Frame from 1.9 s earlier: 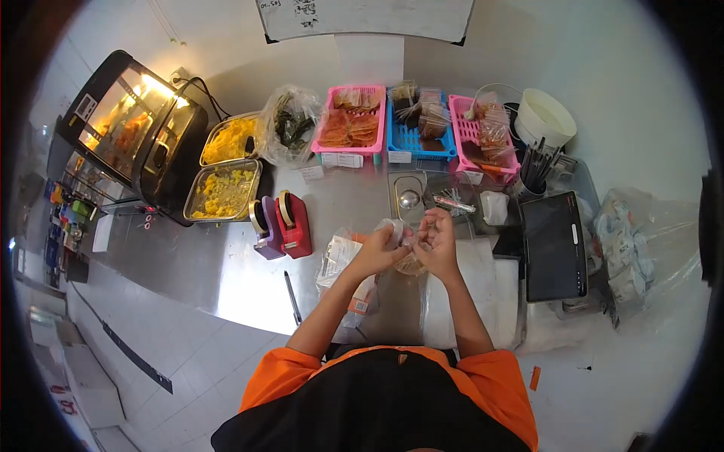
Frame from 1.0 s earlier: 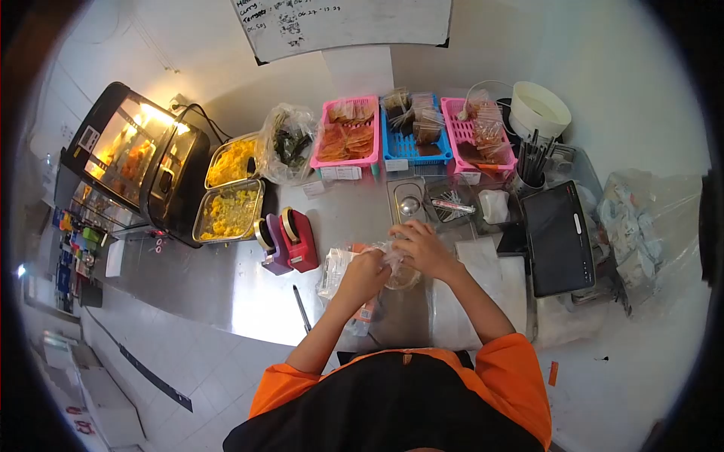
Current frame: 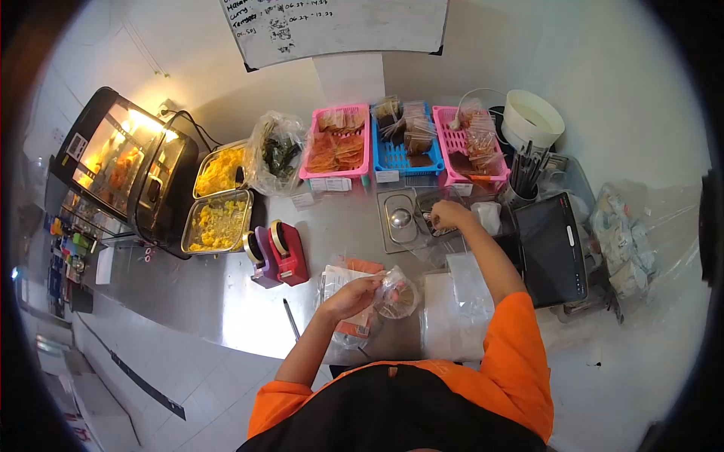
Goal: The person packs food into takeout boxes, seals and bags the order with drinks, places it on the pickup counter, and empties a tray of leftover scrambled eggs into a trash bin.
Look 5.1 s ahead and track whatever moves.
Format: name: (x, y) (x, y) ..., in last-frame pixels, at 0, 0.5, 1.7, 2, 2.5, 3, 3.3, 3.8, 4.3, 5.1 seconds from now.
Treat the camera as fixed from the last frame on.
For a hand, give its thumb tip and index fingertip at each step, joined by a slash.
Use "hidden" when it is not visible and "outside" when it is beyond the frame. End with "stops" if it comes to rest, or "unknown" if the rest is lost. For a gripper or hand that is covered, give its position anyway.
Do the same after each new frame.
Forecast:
thin white zip tie: hidden (431, 261) (372, 274) (369, 270) (381, 278) (383, 277) (381, 274) (378, 273) (381, 278) hidden
left hand: (380, 280)/(399, 283) (389, 284)/(400, 276) (371, 276)/(367, 263) (374, 278)/(366, 263) (363, 271)/(366, 269) (378, 277)/(374, 270) (377, 275)/(369, 270) (378, 274)/(364, 269) (379, 282)/(377, 277) (268, 252)/(265, 247)
right hand: (435, 226)/(437, 221) (436, 260)/(443, 248) (385, 284)/(384, 277) (384, 282)/(382, 275) (404, 276)/(404, 275) (392, 281)/(396, 276) (389, 280)/(391, 275) (389, 280)/(389, 275) (387, 279)/(386, 275) (393, 312)/(396, 305)

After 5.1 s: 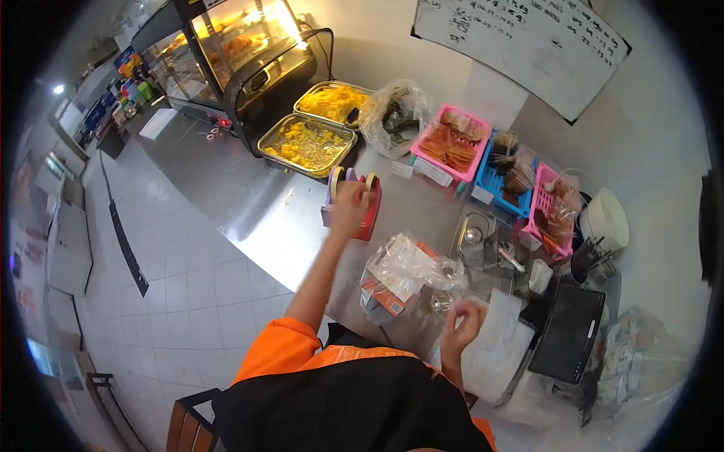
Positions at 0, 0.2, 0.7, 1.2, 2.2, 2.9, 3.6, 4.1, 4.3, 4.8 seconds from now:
clear plastic bag with orange takeout box and drink: (407, 278) (407, 278) (407, 278) (407, 277) (400, 270) outside hidden hidden hidden hidden
left hand: (367, 194)/(367, 189) (332, 200)/(333, 209) (320, 220)/(319, 221) (330, 226)/(314, 220) (317, 232)/(314, 234) (361, 372)/(373, 359) outside outside outside unknown
right hand: (451, 307)/(458, 303) (414, 330)/(415, 326) (431, 303)/(439, 284) (434, 285)/(464, 262) (436, 308)/(488, 279) outside unknown

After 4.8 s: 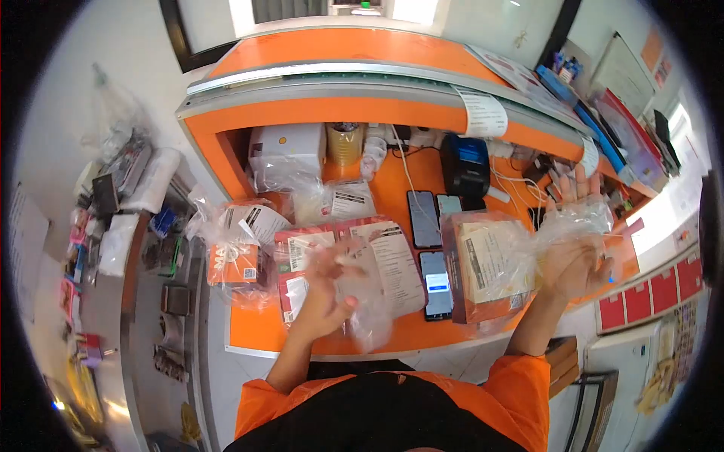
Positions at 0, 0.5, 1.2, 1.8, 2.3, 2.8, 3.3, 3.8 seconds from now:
clear plastic bag with orange takeout box and drink: (500, 264) (454, 221) (272, 212) (297, 212) (300, 208) (295, 212) (299, 209) (300, 215)
clear plastic bag with red takeout boxes: (351, 271) (340, 287) stops
thin white zip tie: hidden hidden (330, 66) (318, 104) (272, 114) (274, 123) hidden hidden
left hand: (359, 302)/(328, 244) (337, 304)/(278, 268) (301, 279)/(255, 261) (302, 280)/(263, 260) (308, 276)/(265, 256) (305, 275)/(265, 256) (302, 281)/(258, 256) (263, 280)/(219, 270)
right hand: (614, 260)/(592, 180) (625, 123)/(519, 58) (320, 59)/(261, 96) (290, 113)/(271, 129) (273, 149)/(261, 145) (271, 148)/(265, 156) (298, 175)/(294, 139) (494, 116)/(518, 116)

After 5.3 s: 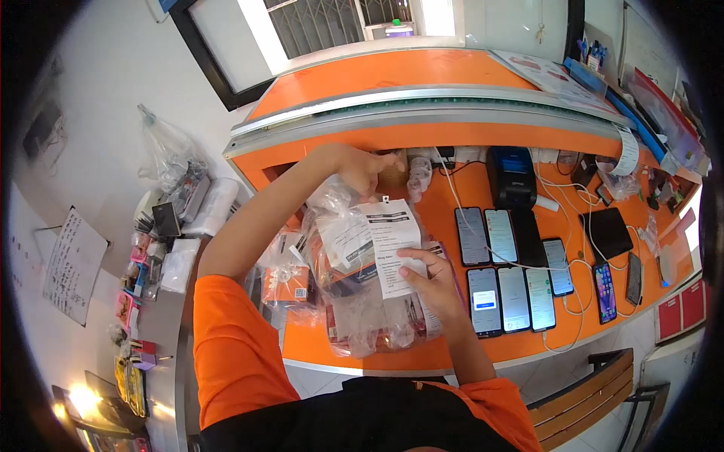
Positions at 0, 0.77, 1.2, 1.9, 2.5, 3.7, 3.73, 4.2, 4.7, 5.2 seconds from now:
white printed order receipt: (397, 246) (377, 239) (361, 249) (366, 246) (368, 245) hidden hidden hidden hidden hidden
left hand: (373, 206)/(402, 170) (326, 259)/(328, 260) (337, 289)/(333, 302) (301, 263)/(298, 265) (347, 200)/(342, 192) outside outside outside outside (213, 447)/(221, 446)
right hand: (399, 273)/(397, 254) (374, 272)/(371, 255) (373, 281)/(373, 256) (393, 292)/(390, 284) (394, 293)/(391, 287) (296, 441)/(292, 442) (291, 438)/(286, 440) (214, 439)/(208, 441) (170, 397)/(167, 398) (140, 374)/(143, 375)

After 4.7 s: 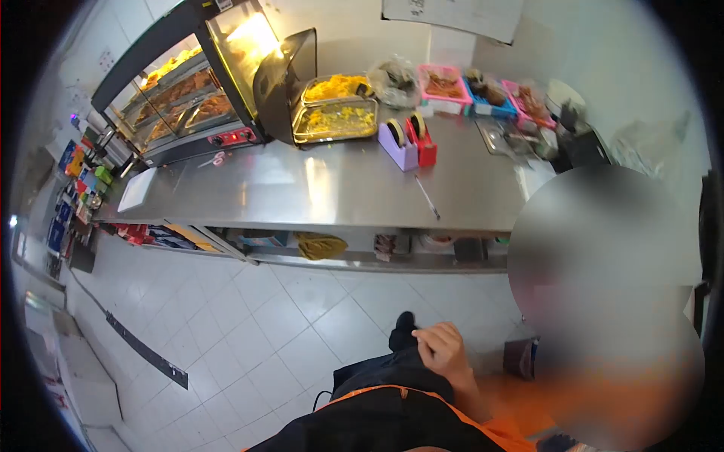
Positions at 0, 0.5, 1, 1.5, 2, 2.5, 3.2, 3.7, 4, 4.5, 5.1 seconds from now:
metal tray with scrambled egg scraps: (336, 120) (336, 120) (333, 130) (329, 148) (264, 196) (165, 227) (113, 277) (92, 268) (81, 274) (73, 282) (68, 277)
left hand: (327, 388)/(328, 387) (313, 320)/(318, 322) (278, 185)/(284, 194) (306, 167)/(308, 163) (240, 216)/(246, 216) (146, 250)/(153, 249) (108, 291)/(111, 286) (90, 280)/(92, 279) (80, 282)/(82, 283) (73, 287)/(75, 289) (68, 284)/(69, 284)
right hand: (424, 337)/(420, 335) (373, 140)/(373, 143) (344, 159)/(349, 158) (389, 157)/(387, 165) (293, 191)/(307, 191) (185, 206)/(186, 213) (115, 258)/(119, 260) (95, 242)/(98, 243) (95, 241)/(97, 243) (93, 259)/(94, 260) (91, 255)/(94, 256)

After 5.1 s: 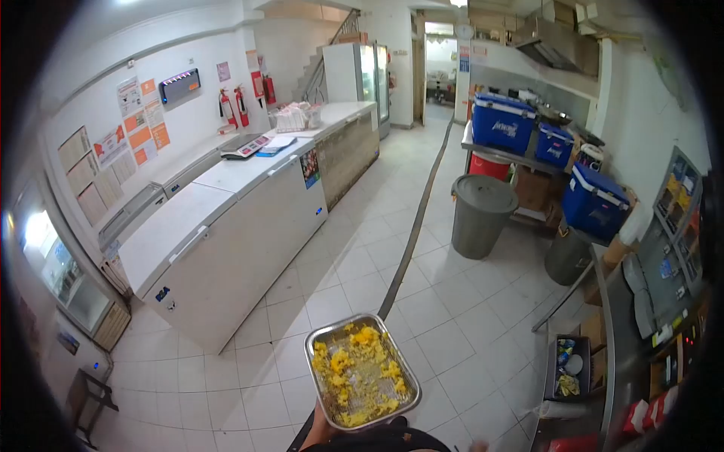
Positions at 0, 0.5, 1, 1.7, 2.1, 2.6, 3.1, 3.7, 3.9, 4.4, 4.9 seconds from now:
metal tray with scrambled egg scraps: (362, 372) (377, 226) (406, 156) (412, 119) (420, 109) (423, 95) (433, 92) (439, 89) (442, 87) (438, 84) (436, 83)
left hand: (320, 385)/(328, 380) (360, 236)/(359, 237) (393, 157)/(393, 159) (404, 120)/(403, 120) (412, 109)/(412, 110) (417, 96)/(417, 97) (426, 92)/(427, 93) (434, 89)/(434, 89) (437, 87)/(438, 88) (434, 84)/(434, 85) (433, 82)/(433, 83)
right hand: (471, 421)/(468, 425) (441, 258)/(445, 259) (460, 233)/(462, 239) (447, 174)/(448, 178) (445, 149)/(446, 152) (444, 122)/(444, 123) (448, 123)/(448, 124) (451, 109)/(451, 110) (455, 113)/(455, 114) (449, 91)/(448, 92) (443, 84)/(441, 86)

